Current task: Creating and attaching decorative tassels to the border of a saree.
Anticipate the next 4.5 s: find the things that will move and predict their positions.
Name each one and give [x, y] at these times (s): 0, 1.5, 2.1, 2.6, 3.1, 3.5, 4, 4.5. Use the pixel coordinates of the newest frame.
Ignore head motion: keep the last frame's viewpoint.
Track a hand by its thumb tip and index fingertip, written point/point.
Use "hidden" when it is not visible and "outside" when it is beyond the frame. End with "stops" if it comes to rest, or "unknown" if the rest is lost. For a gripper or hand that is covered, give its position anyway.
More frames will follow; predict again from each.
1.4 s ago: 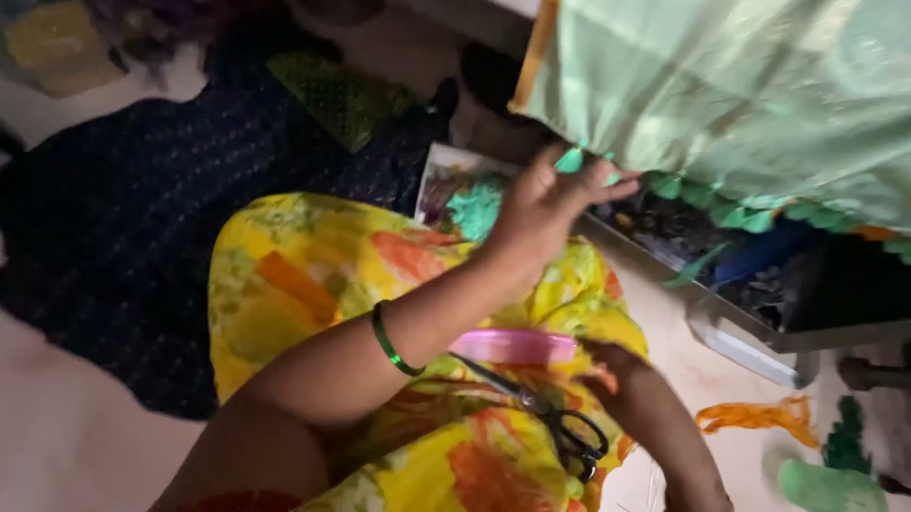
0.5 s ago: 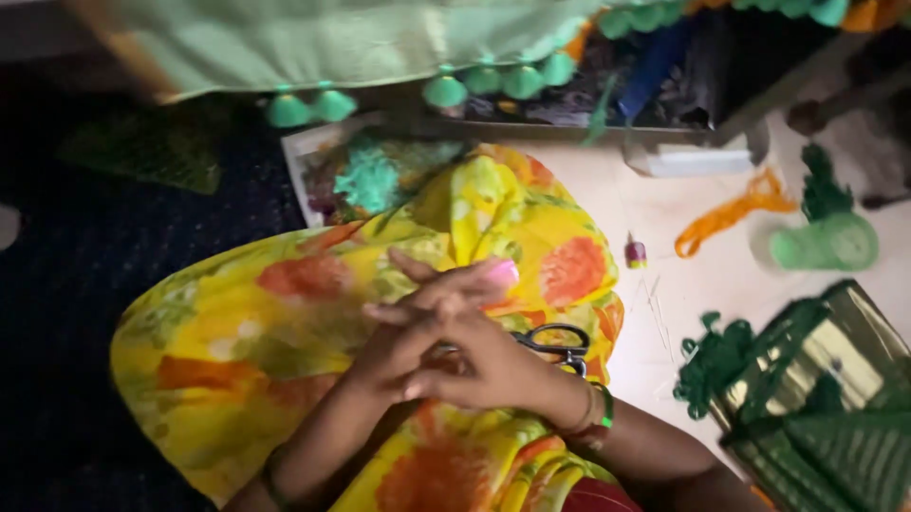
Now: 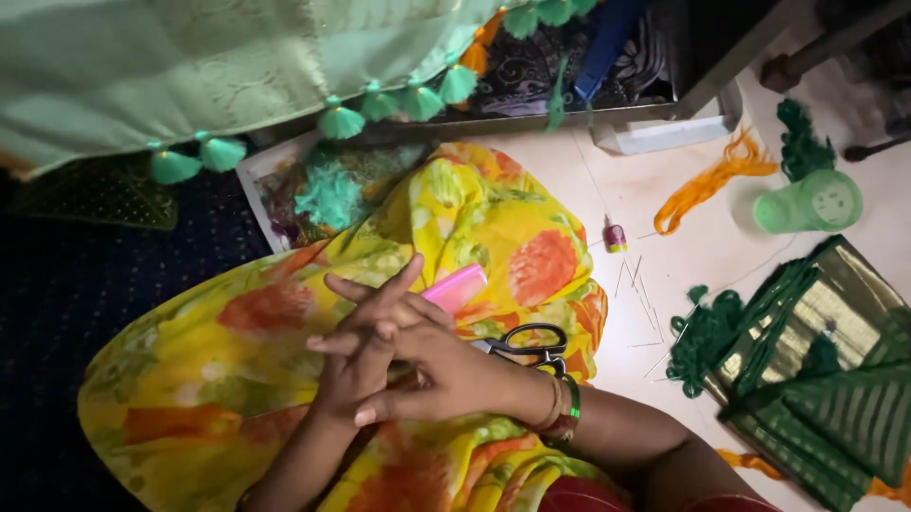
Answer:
mint green thread bundle: [557, 94] [557, 76] [388, 211] [432, 273] [467, 253] [453, 206] [431, 157] [376, 137]
left hand: [384, 328]/[416, 264] [308, 282]/[335, 271] [390, 299]/[424, 267] [361, 309]/[365, 310] [381, 303]/[379, 305] [364, 249]/[382, 271] [445, 59]/[475, 96] outside/[418, 4]
right hand: [363, 427]/[331, 360] [541, 96]/[553, 94] [400, 326]/[400, 319] [516, 249]/[516, 262] [573, 117]/[591, 111] [591, 129]/[589, 130] [515, 128]/[498, 143] [499, 133]/[484, 131]

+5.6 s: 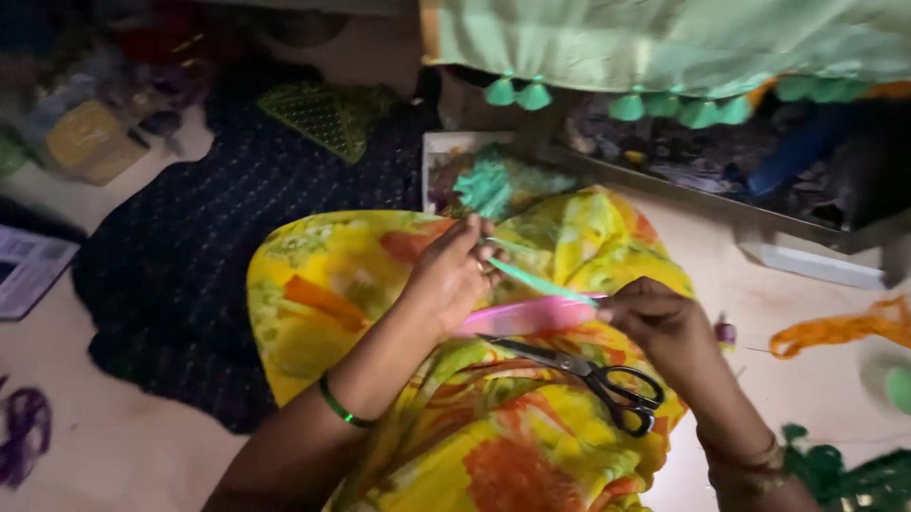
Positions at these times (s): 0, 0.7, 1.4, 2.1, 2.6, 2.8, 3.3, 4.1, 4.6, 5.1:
pink comb: [524, 316] [524, 316] [524, 316] [524, 316] [524, 316] [524, 316] [524, 327] [717, 295] [702, 308] [752, 318]
mint green thread bundle: [538, 282] [454, 313] [551, 219] [568, 257] [591, 172] [613, 252] [624, 307] [583, 298] [581, 313] [571, 318]
left hand: [477, 220]/[486, 229] [451, 277]/[465, 268] [525, 177]/[537, 198] [623, 217]/[628, 210] [563, 73]/[579, 76] [535, 201]/[549, 198] [553, 284]/[548, 281] [492, 316]/[491, 317] [487, 333]/[484, 336] [478, 322]/[475, 326]
right hand: [606, 316]/[602, 312] [551, 302]/[549, 294] [570, 272]/[565, 269] [634, 257]/[567, 232] [638, 269]/[627, 273] [706, 299]/[697, 300] [557, 347]/[550, 324] [698, 354]/[716, 333] [702, 364]/[713, 341] [730, 361]/[733, 348]

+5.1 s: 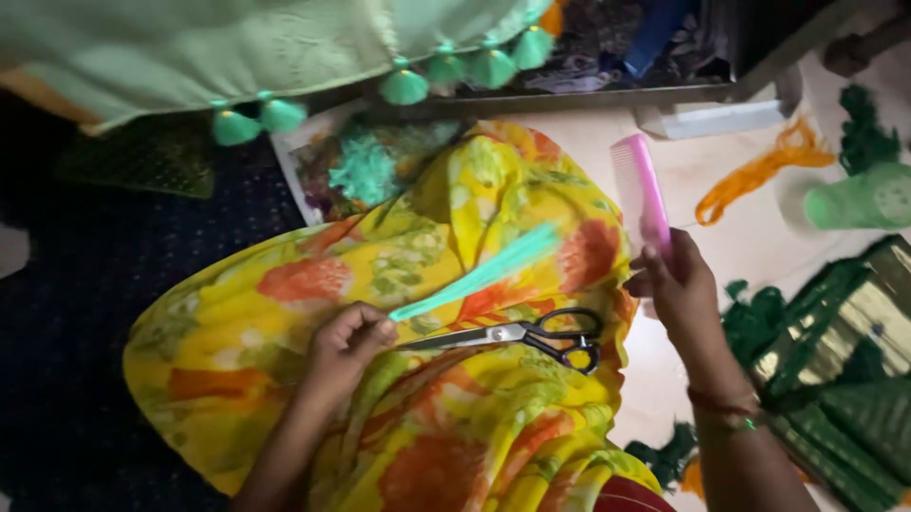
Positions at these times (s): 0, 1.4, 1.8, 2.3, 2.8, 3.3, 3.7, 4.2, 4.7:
pink comb: [645, 202] [383, 358] stops
mint green thread bundle: [478, 276] [331, 293] [243, 297] [231, 259] [156, 275] [218, 253] [270, 225] [309, 229] [232, 314]
left hand: [385, 324]/[385, 329] [219, 324]/[218, 327] [222, 299]/[208, 290] [180, 261]/[163, 213] [194, 275]/[183, 260] [168, 242]/[143, 179] [202, 253]/[188, 244] [182, 276]/[199, 289] [213, 202]/[234, 223]
right hand: [645, 250]/[646, 234] [420, 256]/[417, 242] [264, 290]/[235, 268] [294, 250]/[277, 237] [303, 248]/[251, 219] [271, 244]/[255, 223] [360, 204]/[354, 194] [428, 209]/[427, 214] [269, 271]/[252, 249]

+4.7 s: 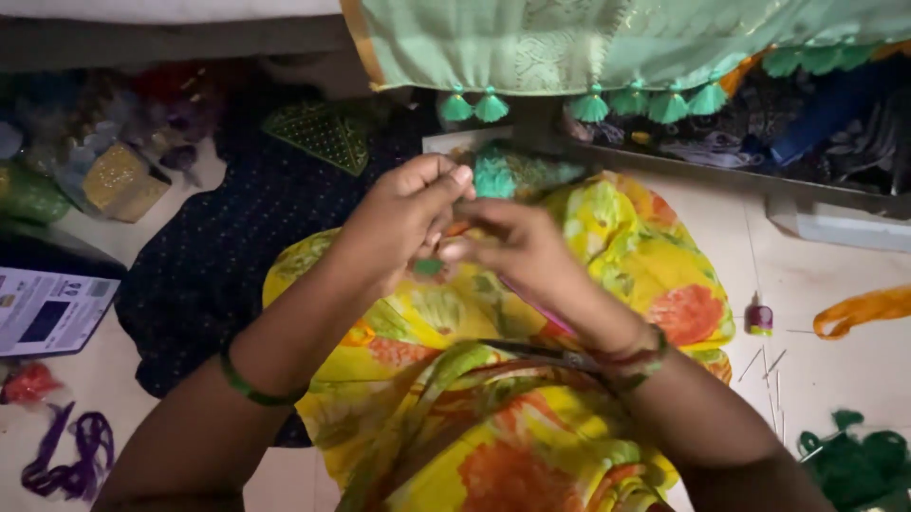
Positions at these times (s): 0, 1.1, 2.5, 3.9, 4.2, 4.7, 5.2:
black-handled scissors: [569, 360] [569, 360] [569, 360] [605, 368] [674, 423] [604, 339] [717, 348]
mint green thread bundle: [430, 263] hidden [402, 122] [543, 261] [542, 243] [552, 258] [628, 215]
thin mint green thread strand: hidden [413, 317] [450, 290] stops
left hand: [459, 173]/[462, 194] outside [273, 64]/[256, 50] [545, 263]/[542, 257] [534, 240]/[531, 239] [542, 249]/[536, 252] [627, 217]/[620, 217]
right hand: [466, 241]/[459, 219] [473, 291]/[459, 280] [531, 180]/[526, 191] [649, 424]/[644, 378] [700, 482]/[692, 456] [620, 434]/[619, 414] [692, 414]/[699, 410]

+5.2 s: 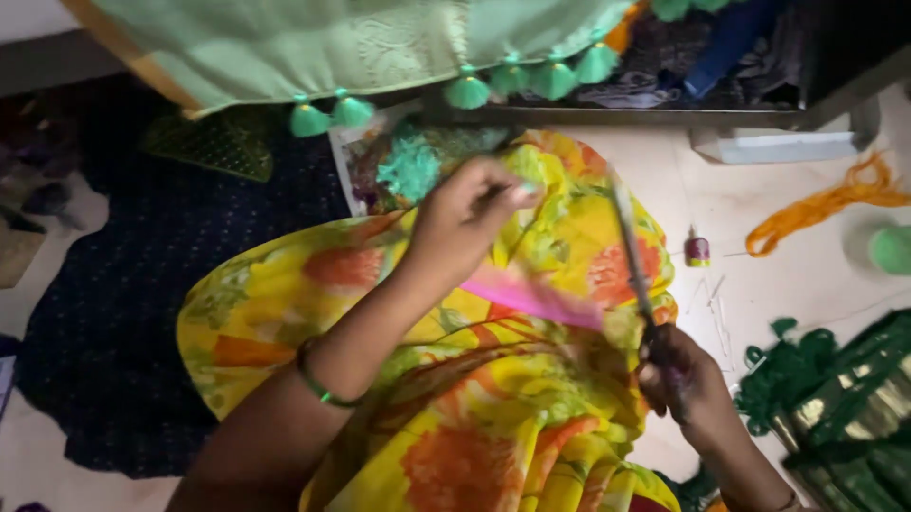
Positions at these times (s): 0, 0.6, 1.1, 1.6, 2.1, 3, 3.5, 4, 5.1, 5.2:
black-handled scissors: [643, 302] [742, 311] [649, 288] [643, 269] [658, 264] [660, 285] [629, 284] stops
mint green thread bundle: [527, 191] [582, 230] [569, 245] [571, 250] [587, 279] [537, 251] [502, 231] [496, 248] [462, 268] [458, 268]
left hand: [526, 193]/[520, 194] [561, 269]/[560, 271] [558, 297]/[556, 299] [550, 300]/[548, 302] [550, 323]/[548, 322] [403, 237]/[400, 238] [495, 253]/[493, 245] [513, 251]/[509, 247] [483, 270]/[484, 267] [482, 269]/[480, 266]
right hand: [635, 367]/[643, 360] [744, 374]/[713, 376] [677, 345]/[644, 359] [672, 322]/[635, 336] [698, 329]/[657, 353] [657, 371]/[649, 338] [704, 280]/[721, 285] [724, 280]/[726, 266] [514, 292]/[503, 275] [513, 292]/[503, 277]

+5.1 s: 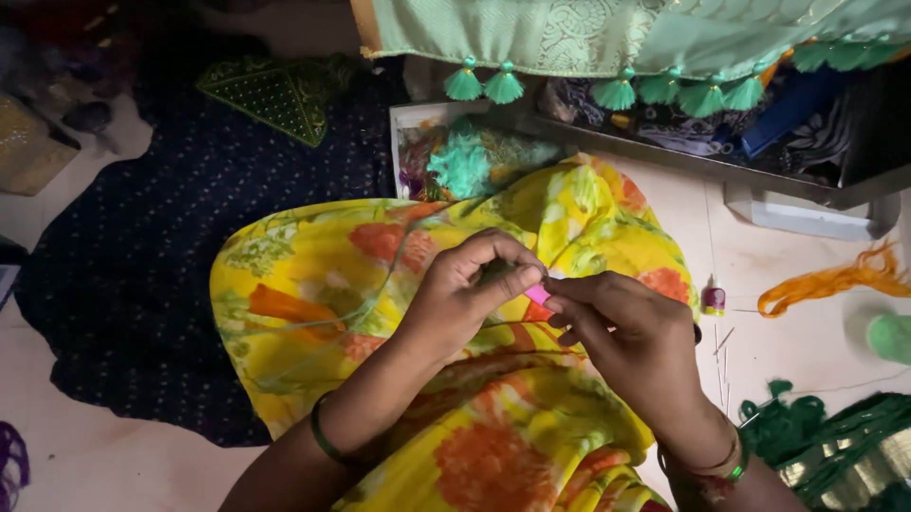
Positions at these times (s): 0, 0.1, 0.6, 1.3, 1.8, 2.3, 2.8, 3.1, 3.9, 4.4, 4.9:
mint green thread bundle: [510, 270] [507, 269] [507, 268] [514, 282] [515, 293] [517, 289] [529, 285] [567, 272] [489, 226] [517, 235] [578, 216]
sewing needle: [548, 286] [546, 285] [547, 283] [546, 314] hidden hidden hidden hidden [553, 238] hidden hidden
left hand: [532, 277]/[533, 273] [532, 276]/[530, 272] [537, 276]/[532, 272] [538, 295]/[534, 287] [533, 306]/[531, 293] [531, 300]/[531, 293] [517, 294]/[523, 276] [521, 298]/[529, 281] [507, 179]/[526, 181] [495, 183]/[495, 213] [557, 258]/[567, 257]
right hand: [560, 306]/[553, 286] [558, 306]/[552, 288] [555, 298]/[556, 281] [566, 293]/[560, 276] [546, 293]/[550, 278] [551, 286]/[541, 273] [573, 267]/[560, 242] [624, 237]/[625, 241] [532, 250]/[539, 225] [566, 218]/[568, 214] [672, 50]/[683, 38]

